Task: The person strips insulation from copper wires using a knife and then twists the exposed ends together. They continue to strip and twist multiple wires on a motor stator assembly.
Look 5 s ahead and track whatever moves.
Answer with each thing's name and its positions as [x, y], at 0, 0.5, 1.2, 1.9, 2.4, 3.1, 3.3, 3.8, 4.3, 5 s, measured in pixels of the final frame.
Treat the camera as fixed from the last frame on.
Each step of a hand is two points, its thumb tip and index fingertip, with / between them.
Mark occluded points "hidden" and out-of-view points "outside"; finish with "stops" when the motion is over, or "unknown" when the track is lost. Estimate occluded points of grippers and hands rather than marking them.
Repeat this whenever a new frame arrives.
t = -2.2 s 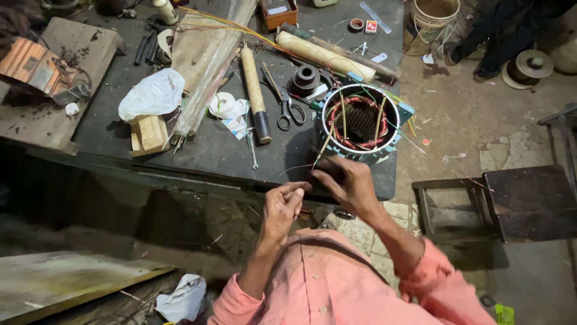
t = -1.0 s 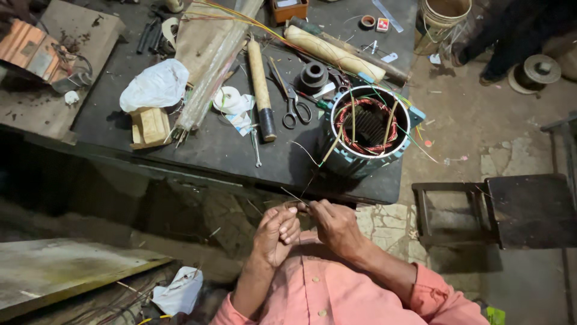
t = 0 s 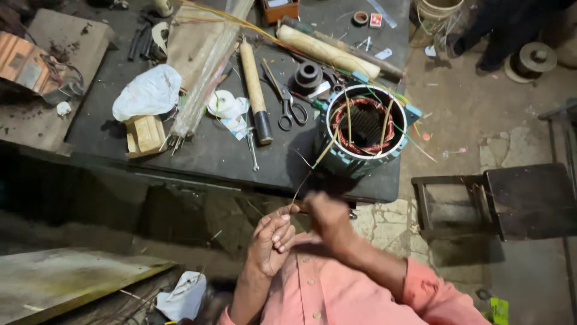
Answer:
thin metal knife blade: [303, 200] [317, 180] [323, 189] [322, 180] [322, 185] [299, 203] [316, 179] [310, 194] [305, 201] [320, 186]
copper lead wire with yellow sleeve: [301, 184] [301, 186] [313, 188] [309, 190] [309, 188] [310, 181] [310, 185] [308, 187] [309, 184] [298, 177]
left hand: [284, 219]/[295, 211] [284, 218]/[293, 212] [292, 227]/[296, 208] [300, 233]/[294, 210] [287, 228]/[293, 208] [291, 216]/[296, 207] [291, 216]/[298, 210] [293, 222]/[301, 216] [294, 220]/[302, 216] [286, 206]/[286, 199]
right hand: [316, 207]/[309, 198] [314, 205]/[312, 194] [334, 204]/[329, 195] [332, 209]/[325, 200] [318, 212]/[320, 205] [311, 223]/[316, 199] [324, 205]/[321, 195] [321, 207]/[316, 197] [320, 202]/[317, 193] [331, 206]/[325, 196]

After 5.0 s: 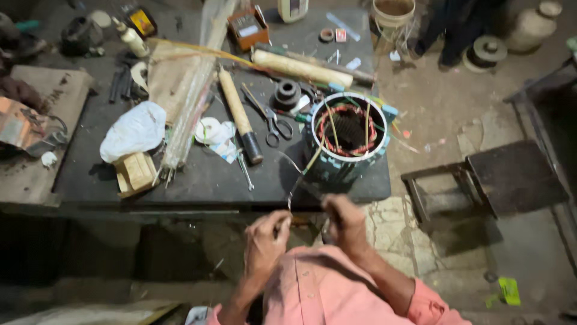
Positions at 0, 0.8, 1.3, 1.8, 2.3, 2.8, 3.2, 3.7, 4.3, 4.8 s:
thin metal knife blade: [316, 194] [287, 204] [286, 204] [285, 204] [284, 204] [289, 200] [305, 185] [305, 182] [298, 188] [328, 194]
left hand: [286, 219]/[285, 212] [278, 218]/[287, 212] [272, 220]/[283, 212] [273, 224]/[286, 215] [273, 216]/[284, 211] [268, 214]/[280, 209] [265, 216]/[277, 199] [265, 219]/[276, 203] [265, 220]/[276, 204] [280, 216]/[291, 210]
right hand: [330, 212]/[323, 203] [292, 208]/[294, 196] [297, 206]/[295, 191] [297, 212]/[294, 200] [302, 209]/[296, 195] [297, 208]/[294, 197] [310, 202]/[308, 191] [308, 209]/[304, 196] [305, 211]/[300, 198] [334, 205]/[335, 199]

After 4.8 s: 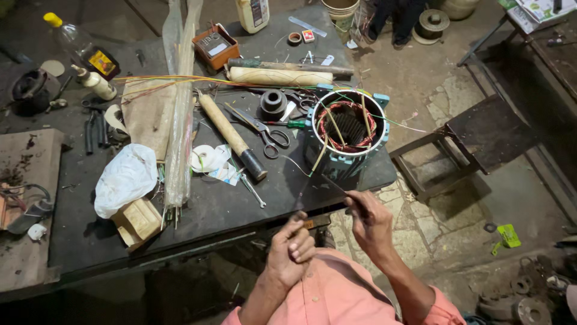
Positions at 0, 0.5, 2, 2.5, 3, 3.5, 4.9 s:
thin metal knife blade: [341, 190] [313, 216] [311, 191] [301, 215] [315, 188] [317, 210] [307, 182]
left hand: [299, 223]/[308, 215] [298, 237]/[301, 215] [291, 227]/[300, 224] [289, 226]/[298, 221] [280, 218]/[281, 204] [289, 221]/[301, 219] [281, 223]/[290, 216]
right hand: [349, 199]/[348, 193] [329, 212]/[317, 203] [320, 215]/[313, 205] [320, 216]/[310, 202] [324, 200]/[323, 193] [324, 204]/[323, 194] [307, 210]/[301, 196]

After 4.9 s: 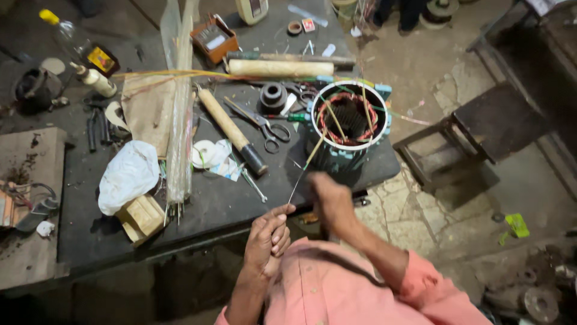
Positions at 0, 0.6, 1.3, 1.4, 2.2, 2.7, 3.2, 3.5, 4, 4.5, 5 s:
thin metal knife blade: [308, 175] [308, 171] [297, 207] [310, 182] [333, 185] [318, 177] [310, 174] [312, 176] [313, 176] [311, 175] [340, 176]
copper lead wire with yellow sleeve: [297, 184] [299, 185] [299, 184] [298, 186] [299, 184] [305, 183] [302, 186] [302, 186] [301, 186] [301, 183] [312, 184]
left hand: [284, 217]/[292, 210] [285, 214]/[293, 208] [283, 218]/[293, 210] [284, 219]/[293, 210] [282, 220]/[286, 203] [288, 224]/[293, 206] [288, 219]/[298, 211] [288, 218]/[297, 211] [287, 218]/[297, 210] [286, 217]/[294, 209] [293, 226]/[298, 207]
right hand: [309, 204]/[303, 190] [315, 201]/[310, 185] [309, 207]/[304, 194] [309, 206]/[307, 194] [341, 190]/[338, 188] [324, 195]/[321, 192] [314, 193]/[313, 192] [314, 190]/[315, 189] [318, 192]/[317, 190] [317, 194]/[314, 190] [352, 183]/[350, 182]

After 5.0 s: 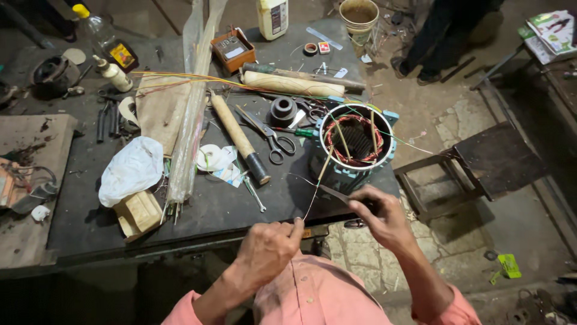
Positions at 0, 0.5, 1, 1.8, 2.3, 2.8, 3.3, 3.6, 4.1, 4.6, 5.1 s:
thin metal knife blade: [340, 196] [312, 221] [304, 222] [312, 195] [319, 200] [323, 192] [336, 191] [331, 184] [337, 184] [330, 192] [338, 206]
copper lead wire with yellow sleeve: [312, 200] [310, 202] [307, 201] [306, 205] [318, 201] [315, 191] [320, 194] [310, 190] [312, 191] [330, 194] [328, 196]
left hand: [288, 241]/[296, 222] [290, 243]/[296, 223] [286, 242]/[291, 221] [291, 248]/[293, 225] [309, 232]/[311, 220] [312, 217]/[310, 212] [323, 213]/[329, 212] [314, 214]/[315, 211] [314, 220]/[314, 210] [334, 229]/[327, 213] [335, 234]/[328, 217]
right hand: [351, 204]/[349, 203] [321, 222]/[315, 215] [319, 221]/[315, 215] [322, 218]/[319, 215] [326, 204]/[324, 206] [325, 193]/[322, 193] [340, 191]/[338, 190] [334, 183]/[333, 182] [348, 185]/[343, 184] [340, 202]/[330, 192] [345, 197]/[335, 192]

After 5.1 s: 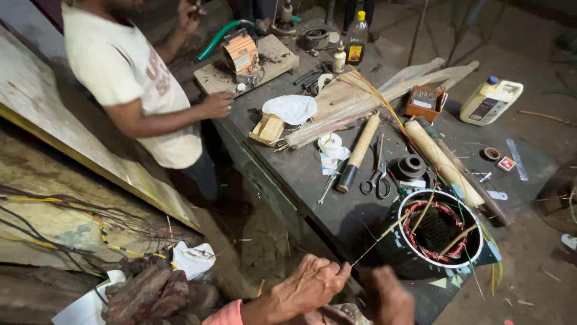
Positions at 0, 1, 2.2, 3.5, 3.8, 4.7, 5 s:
thin metal knife blade: [362, 273] [367, 262] [338, 267] [374, 266] [369, 239] [345, 268] [336, 267]
copper lead wire with yellow sleeve: [364, 253] [354, 259] [352, 253] [361, 253] [355, 249] [352, 251] [351, 252]
left hand: [335, 280]/[345, 265] [326, 279]/[336, 271] [321, 275]/[332, 274] [336, 270]/[347, 273] [332, 270]/[342, 268] [327, 269]/[337, 265] [321, 271]/[331, 263]
right hand: [375, 275]/[373, 259] [367, 277]/[368, 270] [357, 279]/[353, 266] [375, 269]/[379, 261] [361, 253]/[362, 247] [361, 279]/[359, 269] [355, 284]/[353, 271]

